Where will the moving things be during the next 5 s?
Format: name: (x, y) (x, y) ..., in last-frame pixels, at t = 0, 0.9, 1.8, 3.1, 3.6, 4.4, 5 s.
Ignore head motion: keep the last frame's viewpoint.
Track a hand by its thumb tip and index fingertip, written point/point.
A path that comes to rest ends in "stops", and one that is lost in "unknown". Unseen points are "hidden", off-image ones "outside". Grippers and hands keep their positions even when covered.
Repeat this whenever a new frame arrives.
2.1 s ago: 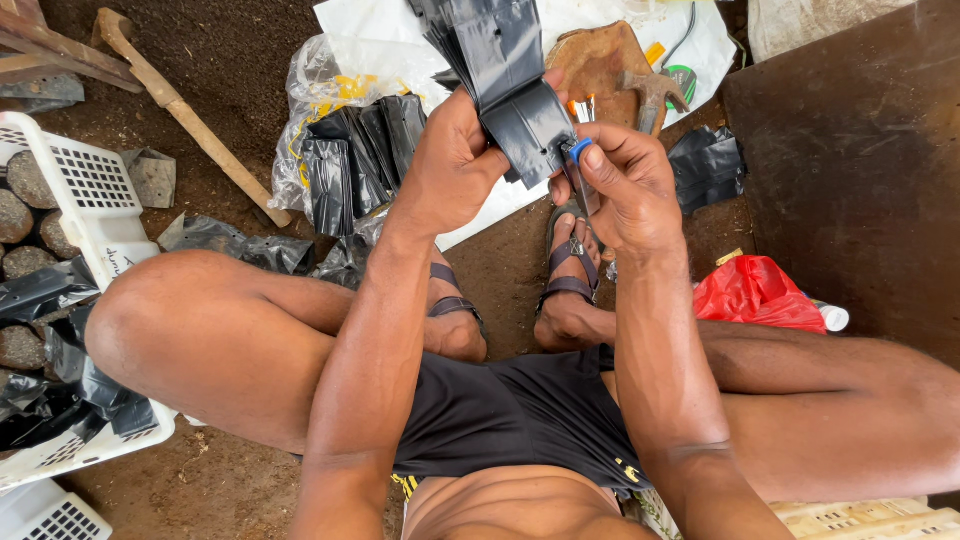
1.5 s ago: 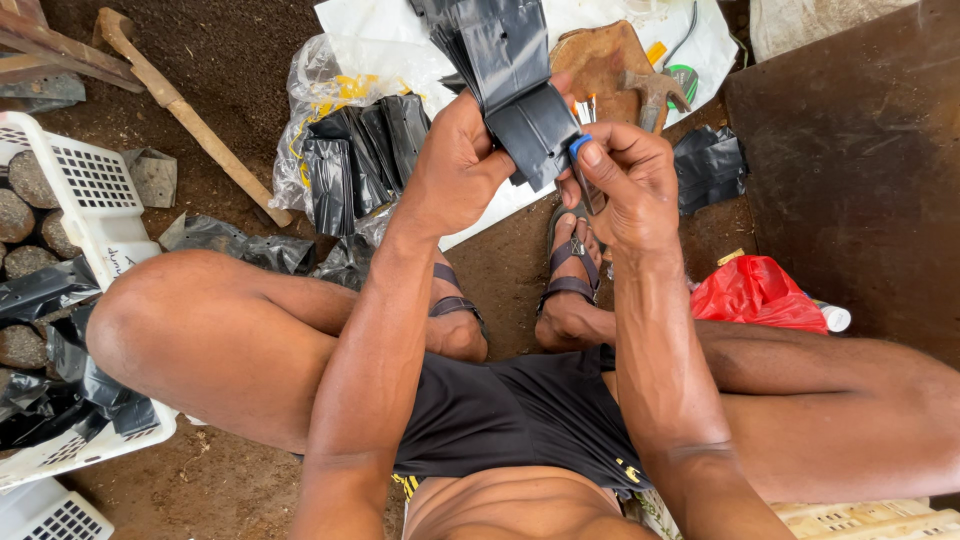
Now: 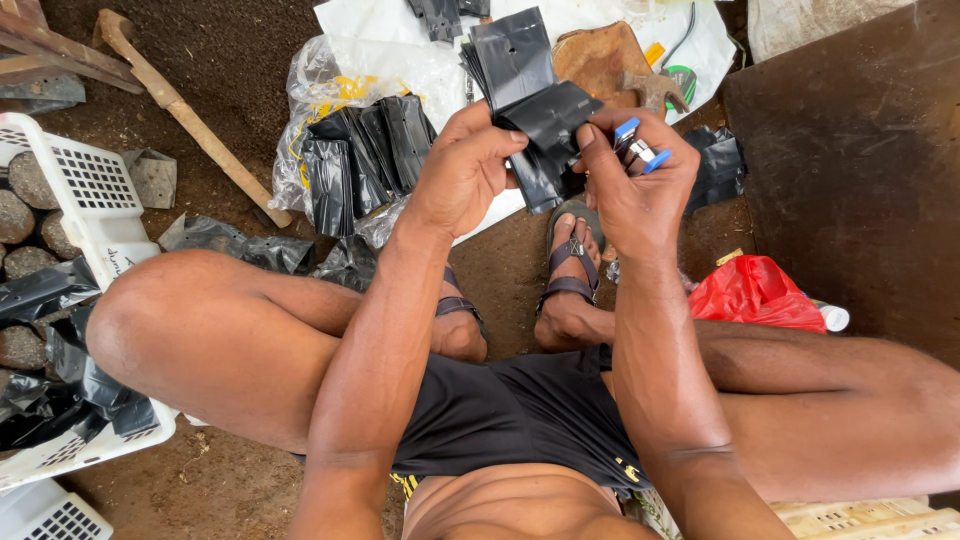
stack of black plastic bags: (528, 102) (537, 114) (523, 100) (514, 94) (510, 90) (524, 102) (502, 87)
metal stapler with blue tips: (636, 152) (634, 149) (638, 162) (587, 172) (600, 149) (635, 144) (598, 174)
left hand: (513, 133)/(533, 114) (522, 115)/(531, 151) (545, 153)/(557, 96) (538, 145)/(562, 84) (518, 110)/(547, 83) (519, 170)/(527, 124) (515, 145)/(517, 86)
right hand: (584, 131)/(587, 127) (594, 123)/(598, 132) (597, 138)/(593, 147) (594, 145)/(572, 141) (596, 152)/(585, 133) (594, 135)/(599, 150) (608, 151)/(579, 142)

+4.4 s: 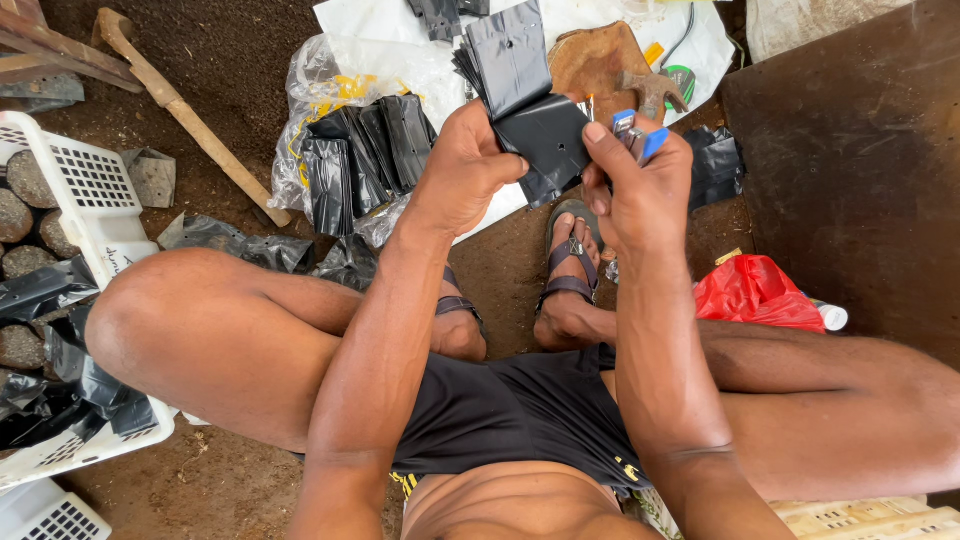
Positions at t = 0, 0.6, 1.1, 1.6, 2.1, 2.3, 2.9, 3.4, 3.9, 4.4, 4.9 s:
stack of black plastic bags: (523, 102) (502, 87) (507, 92) (514, 97) (534, 106) (520, 94) (514, 92) (516, 98) (524, 106) (524, 111) (530, 115)
metal stapler with blue tips: (634, 144) (598, 174) (604, 176) (597, 172) (601, 172) (601, 170) (594, 171) (599, 164) (624, 142) (609, 148) (634, 144)
left hand: (518, 170)/(526, 124) (514, 145)/(516, 86) (527, 147)/(539, 89) (533, 150)/(537, 98) (536, 150)/(546, 120) (511, 110)/(535, 99) (501, 99)/(539, 76) (506, 129)/(537, 95) (501, 99)/(547, 102) (508, 106)/(525, 116) (530, 179)/(543, 130)
right hand: (593, 135)/(598, 151) (607, 152)/(578, 143) (623, 150)/(593, 137) (603, 148)/(580, 141) (599, 146)/(579, 143) (611, 145)/(581, 137) (599, 148)/(578, 139) (610, 135)/(582, 134) (559, 161)/(585, 140) (570, 135)/(584, 138) (594, 138)/(596, 140)

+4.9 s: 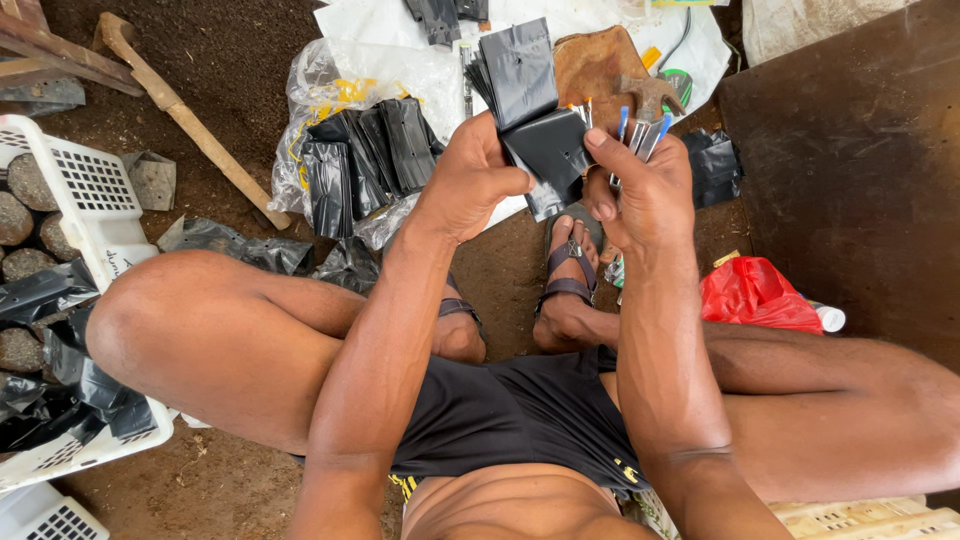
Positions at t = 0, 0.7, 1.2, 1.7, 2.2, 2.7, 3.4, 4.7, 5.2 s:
stack of black plastic bags: (531, 116) (506, 94) (510, 100) (511, 96) (513, 95) (514, 97) (518, 102) (527, 106) (501, 91)
metal stapler with blue tips: (636, 144) (595, 172) (603, 172) (594, 175) (592, 170) (590, 169) (615, 144) (639, 144) (623, 158)
left hand: (531, 179)/(544, 130) (525, 151)/(524, 99) (535, 151)/(543, 99) (529, 150)/(545, 90) (528, 152)/(548, 90) (536, 154)/(551, 100) (494, 99)/(529, 100) (527, 179)/(549, 113) (519, 154)/(528, 91)
right hand: (596, 138)/(598, 141) (602, 157)/(583, 141) (619, 152)/(593, 136) (602, 153)/(578, 145) (597, 144)/(576, 143) (586, 145)/(577, 145) (572, 144)/(577, 148) (608, 127)/(602, 124) (667, 127)/(589, 130)

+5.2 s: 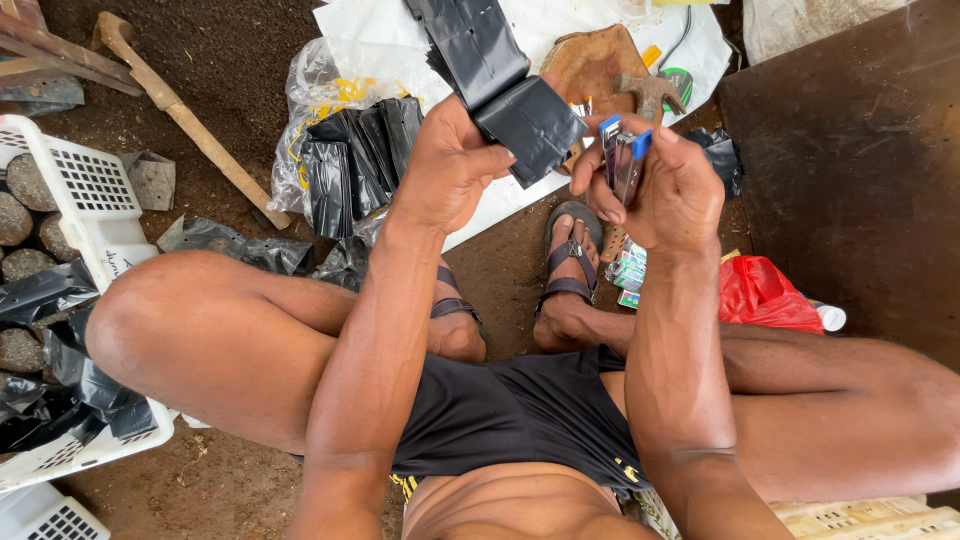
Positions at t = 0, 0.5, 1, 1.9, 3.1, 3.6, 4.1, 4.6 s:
stack of black plastic bags: (499, 90) (503, 93) (511, 97) (512, 106) (515, 100) (501, 90) (515, 98) (510, 98)
metal stapler with blue tips: (622, 158) (593, 174) (595, 169) (615, 144) (638, 139) (631, 157) (640, 147) (625, 147)
left hand: (518, 153)/(527, 90) (517, 158)/(533, 85) (525, 164)/(549, 90) (472, 85)/(536, 93) (536, 155)/(539, 102) (518, 133)/(514, 101) (521, 141)/(520, 136) (532, 139)/(531, 108)
right hand: (666, 126)/(588, 129) (604, 146)/(579, 133) (598, 137)/(574, 135) (553, 148)/(575, 144) (585, 130)/(594, 146) (579, 166)/(578, 156) (574, 144)/(593, 158) (580, 144)/(589, 154)

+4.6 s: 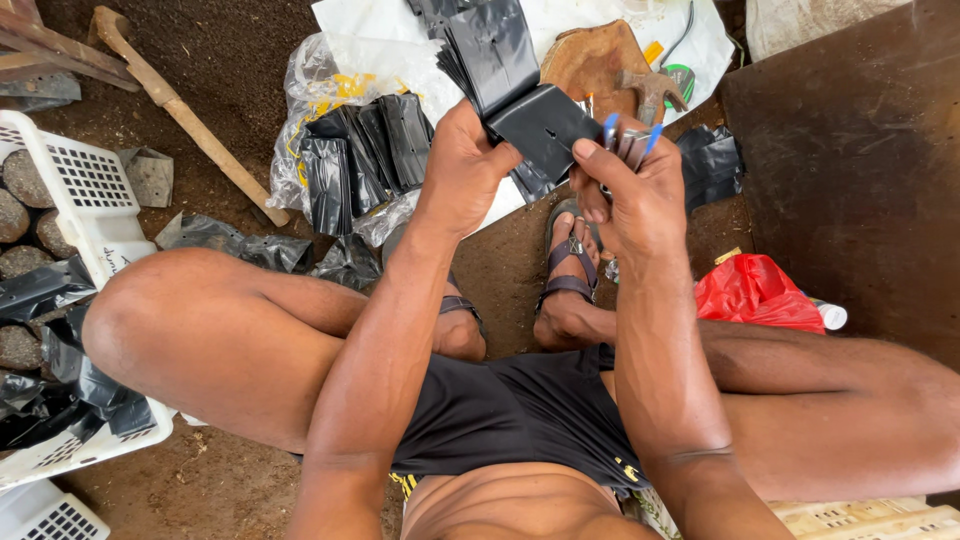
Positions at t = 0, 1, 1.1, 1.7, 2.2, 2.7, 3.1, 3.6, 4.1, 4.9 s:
metal stapler with blue tips: (629, 147) (594, 176) (599, 170) (595, 169) (617, 157) (630, 141) (593, 157) (610, 149) (633, 149) (594, 167)
left hand: (534, 139)/(533, 107) (540, 134)/(551, 85) (539, 140)/(552, 92) (543, 141)/(557, 93) (548, 143)/(561, 96) (493, 94)/(547, 93) (468, 79)/(527, 69) (478, 95)/(536, 91) (551, 159)/(557, 94) (543, 145)/(551, 90)
right hand: (583, 144)/(591, 153) (606, 146)/(576, 145) (610, 140)/(581, 139) (601, 140)/(583, 139) (629, 152)/(605, 136) (573, 144)/(589, 139) (577, 165)/(556, 146) (563, 145)/(569, 148) (599, 134)/(596, 139) (602, 145)/(580, 129)

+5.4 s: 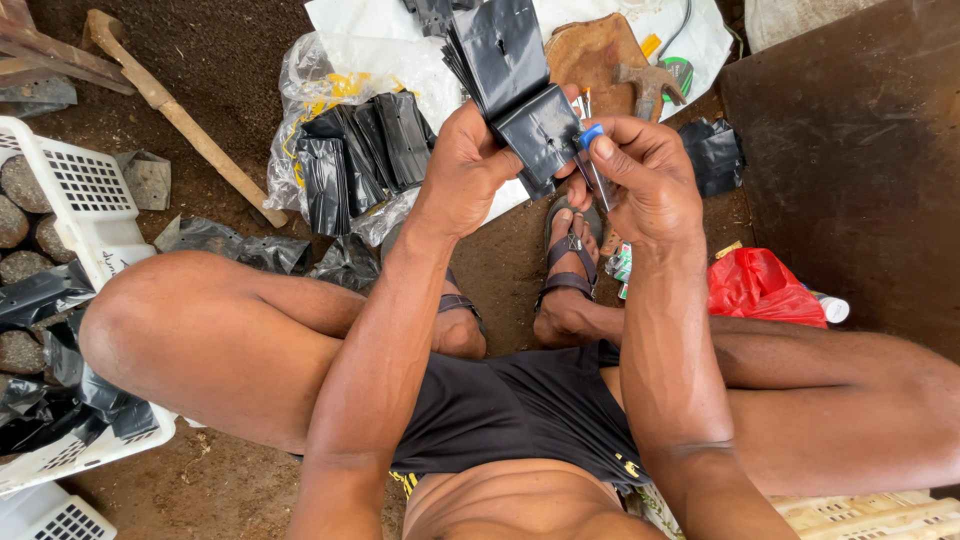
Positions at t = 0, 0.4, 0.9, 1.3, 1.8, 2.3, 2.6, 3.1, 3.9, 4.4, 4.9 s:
metal stapler with blue tips: (595, 165) (596, 162) (614, 154) (638, 131) (620, 139) (640, 133) (626, 151) (613, 164) (609, 172) (604, 166) (602, 163)
left hand: (544, 147)/(560, 99) (548, 151)/(565, 99) (538, 153)/(553, 100) (501, 104)/(544, 85) (489, 91)/(542, 98) (530, 173)/(536, 115) (520, 154)/(520, 92) (532, 157)/(531, 92) (537, 150)/(536, 95) (538, 157)/(540, 113) (543, 156)/(544, 112)
right hand: (602, 142)/(577, 133) (600, 140)/(580, 134) (648, 145)/(602, 128) (579, 138)/(600, 134) (575, 134)/(583, 141) (597, 117)/(604, 145) (652, 131)/(598, 117) (645, 139)/(589, 142) (624, 147)/(593, 140) (608, 137)/(585, 139) (601, 137)/(587, 145)

